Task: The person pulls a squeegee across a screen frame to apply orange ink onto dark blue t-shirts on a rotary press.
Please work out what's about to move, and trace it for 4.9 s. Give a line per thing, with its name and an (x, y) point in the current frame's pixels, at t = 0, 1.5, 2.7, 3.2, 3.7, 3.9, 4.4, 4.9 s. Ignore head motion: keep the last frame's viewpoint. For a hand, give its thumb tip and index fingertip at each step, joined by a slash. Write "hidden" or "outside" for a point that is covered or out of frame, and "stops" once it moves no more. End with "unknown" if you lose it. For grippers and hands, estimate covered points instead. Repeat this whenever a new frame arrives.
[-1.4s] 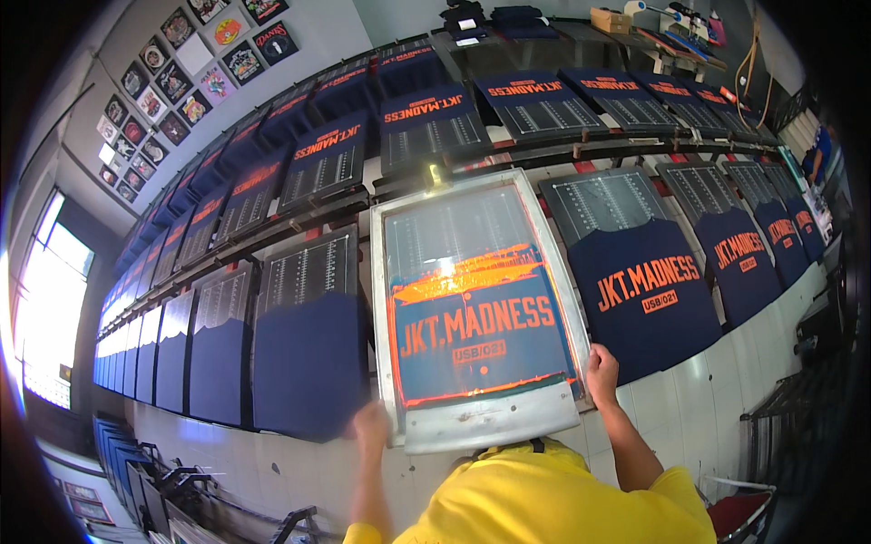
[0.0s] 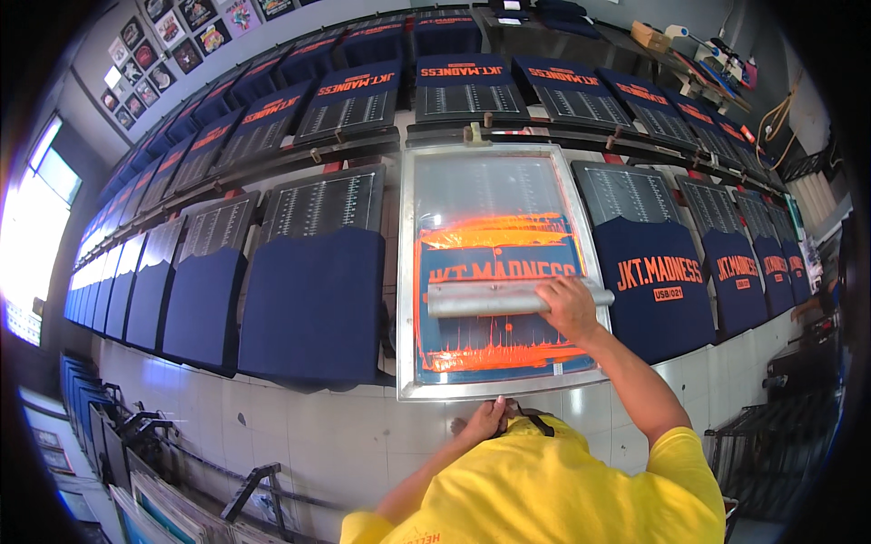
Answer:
metal-handled squeegee: (517, 296) (492, 242) (508, 236) (511, 293) (514, 377) stops
left hand: (502, 393)/(509, 415) (502, 401)/(503, 419) (499, 403)/(498, 424) (496, 403)/(495, 421) (499, 399)/(496, 420) (505, 402)/(502, 411) (497, 413)/(499, 415) (382, 361)/(377, 355)
right hand: (542, 309)/(540, 292) (513, 248)/(513, 237) (533, 239)/(533, 227) (533, 300)/(533, 285) (537, 388)/(538, 371) (526, 405)/(533, 375) (534, 392)/(546, 363) (609, 336)/(607, 329)

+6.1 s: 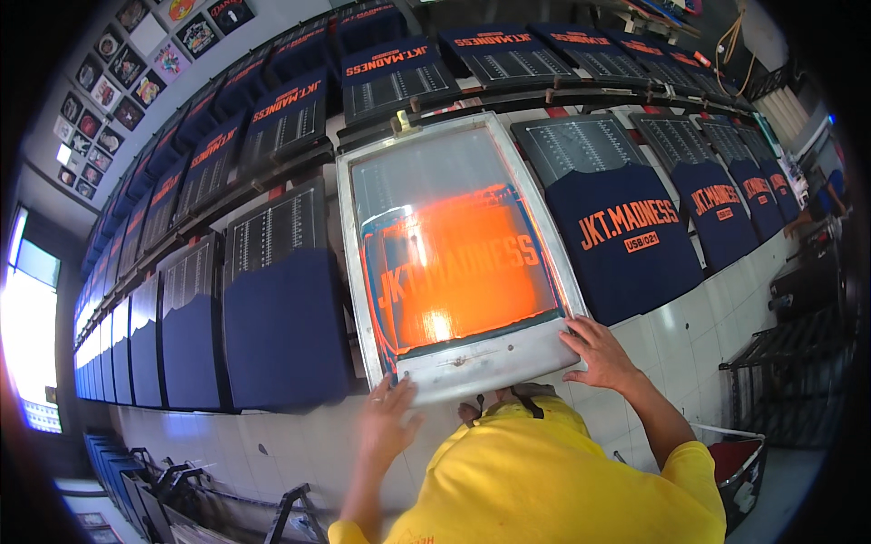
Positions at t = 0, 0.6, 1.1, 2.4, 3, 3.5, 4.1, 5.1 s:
metal-handled squeegee: (487, 364) (480, 328) (489, 360) (475, 342) (457, 293) (441, 234) (491, 352) (458, 238)
left hand: (415, 412)/(409, 386) (396, 361)/(401, 348) (409, 390)/(416, 368) (392, 377)/(397, 357) (375, 319)/(382, 298) (361, 257)/(370, 244) (408, 385)/(416, 364) (381, 269)/(384, 258)
right hand: (567, 374)/(566, 337) (563, 319)/(562, 308) (575, 341)/(568, 332) (560, 323)/(551, 311) (540, 279)/(532, 270) (519, 222)/(515, 215) (576, 331)/(569, 323) (531, 215)/(527, 209)

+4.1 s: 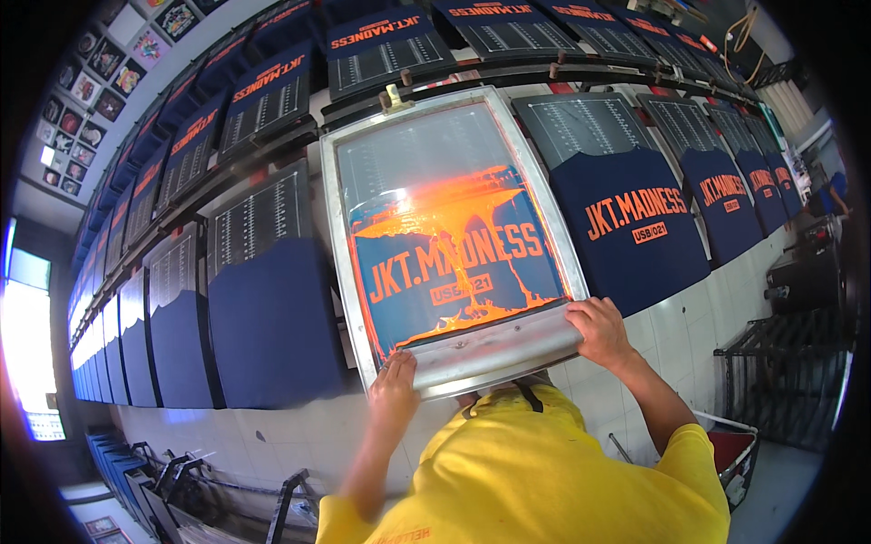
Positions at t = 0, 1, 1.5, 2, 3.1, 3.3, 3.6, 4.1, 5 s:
metal-handled squeegee: (491, 348) (455, 225) (471, 351) (446, 264) (480, 350) (473, 319) (457, 264) (438, 215) (480, 353)
left hand: (404, 386)/(411, 364) (371, 261)/(375, 248) (386, 383)/(392, 362) (365, 296)/(369, 274) (396, 383)/(402, 360) (388, 358)/(393, 334) (371, 301)/(378, 277) (353, 244)/(360, 237) (390, 384)/(398, 365)
right hand: (580, 328)/(574, 320) (535, 201)/(531, 195) (563, 328)/(553, 319) (534, 250)/(527, 242) (570, 325)/(563, 316) (563, 300)/(555, 291) (544, 247)/(536, 238) (523, 200)/(524, 196) (571, 327)/(565, 320)

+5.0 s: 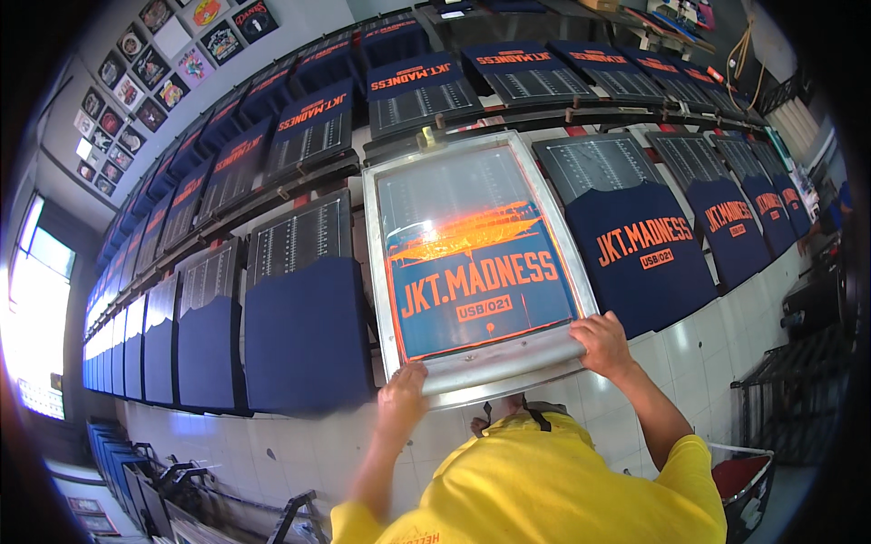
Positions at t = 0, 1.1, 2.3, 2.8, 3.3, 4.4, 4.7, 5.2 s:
left hand: (414, 390)/(423, 372) (390, 374)/(388, 369) (381, 369)/(385, 373) (379, 370)/(384, 373) stops
right hand: (582, 342)/(576, 335) (600, 308)/(599, 303) (596, 306)/(596, 307) stops

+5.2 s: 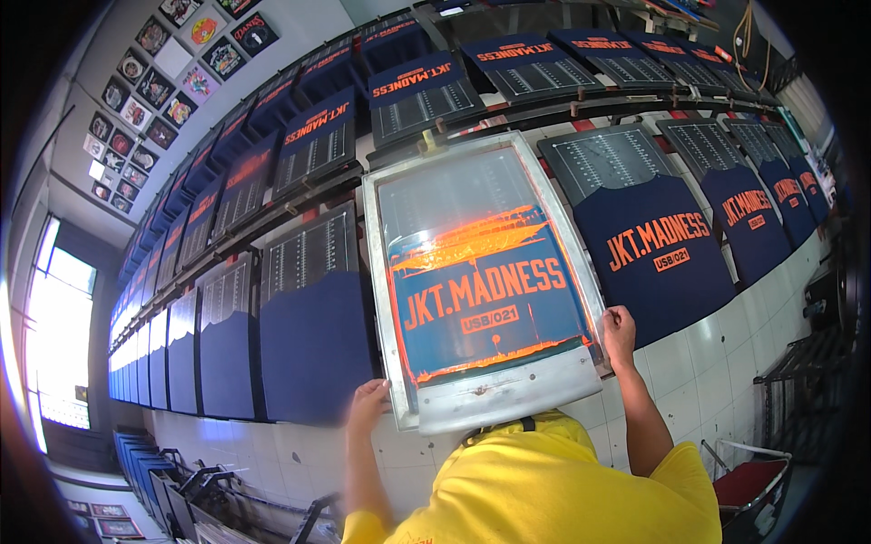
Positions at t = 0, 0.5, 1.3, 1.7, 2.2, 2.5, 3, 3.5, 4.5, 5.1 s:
aluminum screen printing frame: (479, 276) (476, 279) (346, 320) (318, 339) (323, 332) (319, 324) (320, 323) (319, 322) (316, 321) (324, 324)
metal-handled squeegee: (508, 393) (509, 390) (372, 426) (337, 434) (342, 425) (336, 416) (338, 416) (338, 416) (332, 419) (329, 421)
left hand: (385, 382)/(392, 384) (386, 374)/(394, 380) (287, 403)/(296, 404) (269, 407)/(279, 410) (274, 398)/(283, 402) (272, 392)/(281, 396) (274, 392)/(281, 398) (273, 394)/(280, 396) (268, 393)/(270, 405) (267, 392)/(273, 402)
right hand: (606, 312)/(606, 315) (610, 309)/(606, 319) (474, 360)/(477, 363) (423, 380)/(427, 384) (433, 369)/(437, 375) (424, 359)/(430, 368) (427, 361)/(433, 368) (426, 362)/(432, 369) (414, 364)/(417, 372) (403, 365)/(415, 356)

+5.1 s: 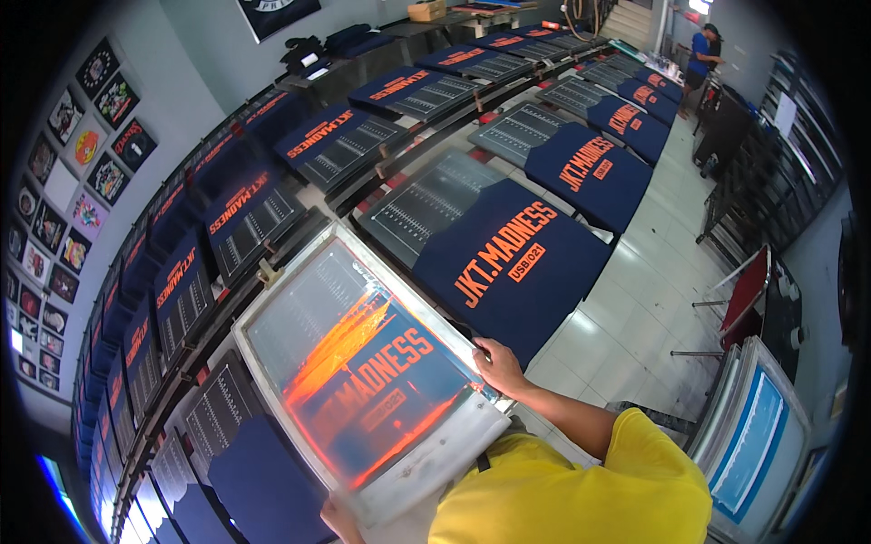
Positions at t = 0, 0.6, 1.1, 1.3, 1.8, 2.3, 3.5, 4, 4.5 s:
aluminum screen printing frame: (367, 367) (359, 380) (354, 380) (355, 379) (349, 381) (345, 383) (347, 386) stops
metal-handled squeegee: (435, 461) (434, 457) (422, 444) (395, 417) (340, 342) (339, 356) (403, 412) (355, 351) (386, 395)
left hand: (331, 491)/(343, 500) (421, 515)/(436, 519) (449, 463)/(471, 469) (449, 459)/(471, 470) (451, 466)/(469, 482) stops
right hand: (476, 350)/(476, 341) (479, 455)/(445, 449) (448, 438)/(437, 429) (421, 409)/(411, 397) (358, 339)/(352, 326) (357, 352)/(351, 342) (424, 398)/(415, 391) (374, 341)/(366, 334) (407, 387)/(399, 377)

